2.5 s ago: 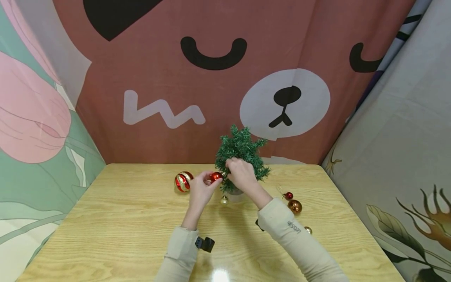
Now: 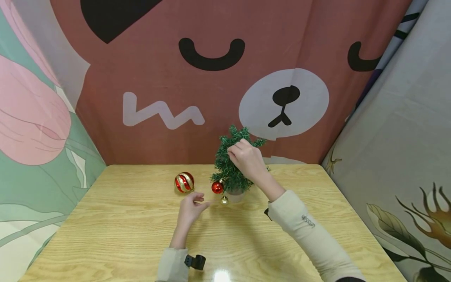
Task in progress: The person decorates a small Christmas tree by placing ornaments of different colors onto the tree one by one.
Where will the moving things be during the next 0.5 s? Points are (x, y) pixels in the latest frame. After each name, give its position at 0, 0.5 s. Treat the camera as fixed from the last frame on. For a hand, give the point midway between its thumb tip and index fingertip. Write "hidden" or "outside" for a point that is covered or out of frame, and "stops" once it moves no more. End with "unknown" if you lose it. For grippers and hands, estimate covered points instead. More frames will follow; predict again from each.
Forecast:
right hand: (230, 152) (228, 140)

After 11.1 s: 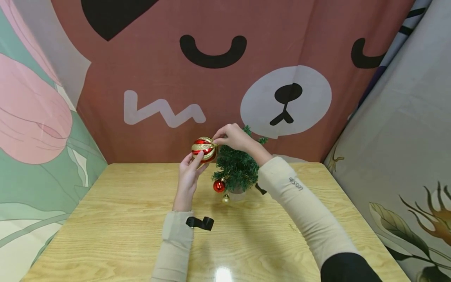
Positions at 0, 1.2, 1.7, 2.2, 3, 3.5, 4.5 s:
right hand: (214, 142) (218, 134) (218, 134) (217, 132) (221, 135) (223, 134) unknown

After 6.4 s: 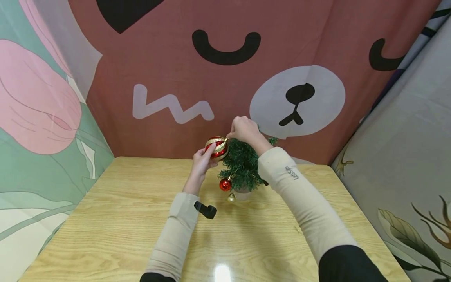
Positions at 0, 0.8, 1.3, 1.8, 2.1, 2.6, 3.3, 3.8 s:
left hand: (216, 146) (217, 147) (217, 148) (215, 149) (215, 149) (213, 152) (205, 154) unknown

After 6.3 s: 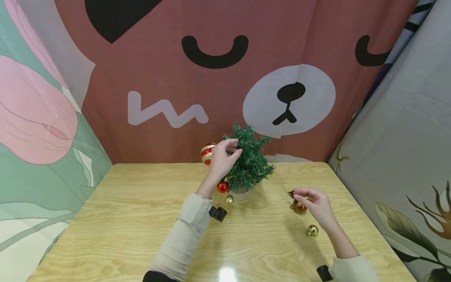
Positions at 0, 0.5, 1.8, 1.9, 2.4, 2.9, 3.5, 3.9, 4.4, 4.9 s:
small gold ball ornament: (312, 230) (312, 230) (312, 230) (312, 230) (311, 231) (304, 223) (296, 206) (289, 192) (287, 175) (282, 165)
right hand: (296, 195) (305, 205) (316, 226) (315, 227) (311, 231) (307, 223) (298, 202) (292, 190) (288, 175) (284, 165)

